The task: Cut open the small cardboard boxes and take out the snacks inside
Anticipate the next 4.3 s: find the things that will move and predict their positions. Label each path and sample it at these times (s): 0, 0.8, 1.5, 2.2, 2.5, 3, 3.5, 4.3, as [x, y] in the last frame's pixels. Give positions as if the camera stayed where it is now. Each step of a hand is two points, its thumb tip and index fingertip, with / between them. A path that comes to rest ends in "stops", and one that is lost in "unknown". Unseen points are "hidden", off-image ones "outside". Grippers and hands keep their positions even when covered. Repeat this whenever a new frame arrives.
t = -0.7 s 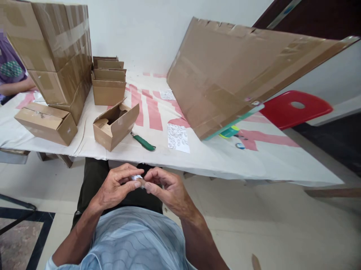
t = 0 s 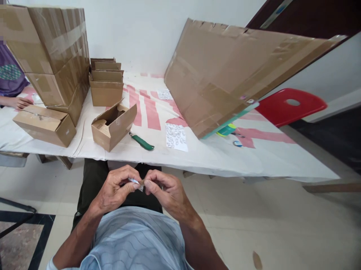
crumpled wad of tape: [136, 182] [146, 185] [141, 175] [139, 178] [138, 173] [138, 171] [140, 174] [143, 169]
left hand: [141, 185]/[141, 189] [150, 190]/[155, 182] [143, 183]/[144, 170] [141, 192]/[138, 173] [137, 176]/[134, 168] [138, 176]/[136, 169] [140, 177]/[146, 174] [139, 173]/[146, 169]
right hand: [145, 181]/[147, 192] [149, 184]/[138, 186] [141, 178]/[144, 180] [141, 178]/[143, 182] [146, 174]/[140, 178] [138, 179]/[135, 184] [144, 174]/[136, 175] [142, 169]/[135, 164]

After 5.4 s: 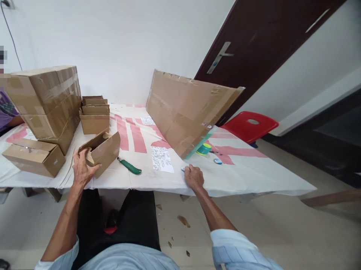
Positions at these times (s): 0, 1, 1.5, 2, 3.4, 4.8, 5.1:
small open cardboard box: [100, 153] [103, 177] [103, 177] [102, 174] [108, 169] stops
yellow snack box: hidden [109, 180] [105, 184] [103, 174] [114, 138] [96, 130] [95, 134]
left hand: [99, 164]/[88, 149] [88, 195]/[85, 174] [86, 195]/[86, 170] [88, 188]/[87, 160] [93, 183]/[88, 152] [93, 135]/[88, 136] [91, 136]/[89, 141]
right hand: [187, 168]/[187, 166] [120, 174]/[117, 177] [111, 185]/[107, 180] [109, 171]/[106, 171] [125, 128]/[121, 126] [101, 133]/[101, 132] [99, 133]/[99, 133]

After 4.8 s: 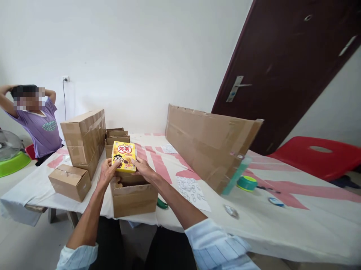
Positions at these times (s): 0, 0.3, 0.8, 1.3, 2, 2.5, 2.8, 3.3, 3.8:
small open cardboard box: [134, 194] [134, 194] [134, 194] [134, 194] [135, 191] [130, 177] [126, 165] [119, 157] [123, 152]
yellow snack box: [124, 157] [123, 160] [124, 148] [126, 137] [114, 151] [127, 155] hidden hidden hidden
left hand: [122, 161]/[116, 161] [120, 162]/[117, 166] [119, 154]/[116, 152] [121, 148]/[117, 142] [114, 159]/[107, 154] [120, 156]/[116, 155] [109, 170]/[107, 170] [127, 166]/[126, 170] [131, 176]/[133, 172]
right hand: [128, 159]/[127, 158] [126, 159]/[125, 160] [131, 150]/[130, 140] [136, 143]/[137, 130] [148, 178]/[146, 174] [143, 166]/[149, 171] [138, 156]/[143, 160] [153, 168]/[151, 167] [158, 197]/[156, 197]

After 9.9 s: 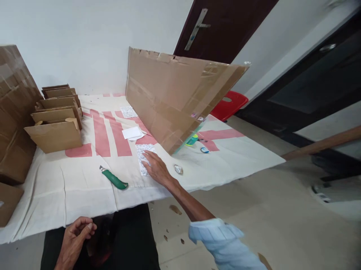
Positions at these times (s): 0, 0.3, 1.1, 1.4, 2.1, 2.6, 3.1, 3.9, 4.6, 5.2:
small taped cardboard box: [8, 202] [8, 202] [8, 202] [8, 202] [8, 202] [8, 202] [8, 202] [8, 202] [60, 218] [68, 223]
left hand: [92, 223]/[92, 225] [96, 228]/[95, 227] [96, 236]/[94, 232] [96, 232]/[95, 229] [99, 238]/[96, 230] [99, 245]/[96, 236] [95, 258]/[94, 253] outside [23, 235]/[23, 220] [44, 248]/[40, 210]
right hand: [143, 161]/[140, 155] [125, 146]/[123, 144] [134, 137]/[133, 134] [160, 162]/[156, 156] [177, 165]/[177, 161] [166, 173]/[163, 167] [164, 187]/[161, 183] [165, 191]/[165, 181] [135, 198]/[134, 186] [103, 224]/[100, 200]

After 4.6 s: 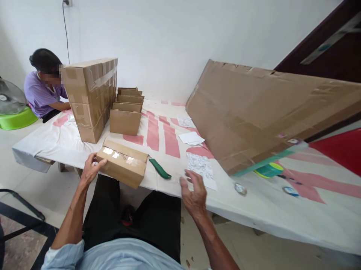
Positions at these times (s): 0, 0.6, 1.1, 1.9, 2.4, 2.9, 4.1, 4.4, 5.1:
small taped cardboard box: [122, 163] [128, 167] [134, 169] [139, 168] [130, 164] [128, 166] [132, 169] [133, 170] [137, 169]
left hand: [105, 160]/[100, 155] [113, 172]/[110, 154] [115, 183]/[109, 161] [128, 192]/[121, 159] [120, 181]/[115, 160] [126, 185]/[121, 160] [137, 189]/[133, 157] [137, 189]/[135, 158] [138, 192]/[134, 159]
right hand: [182, 178]/[182, 171] [154, 178]/[152, 166] [164, 174]/[155, 167] [173, 172]/[166, 167] [160, 171]/[155, 168] [166, 156]/[162, 151] [136, 164]/[137, 170] [135, 164]/[135, 168] [146, 162]/[146, 170]

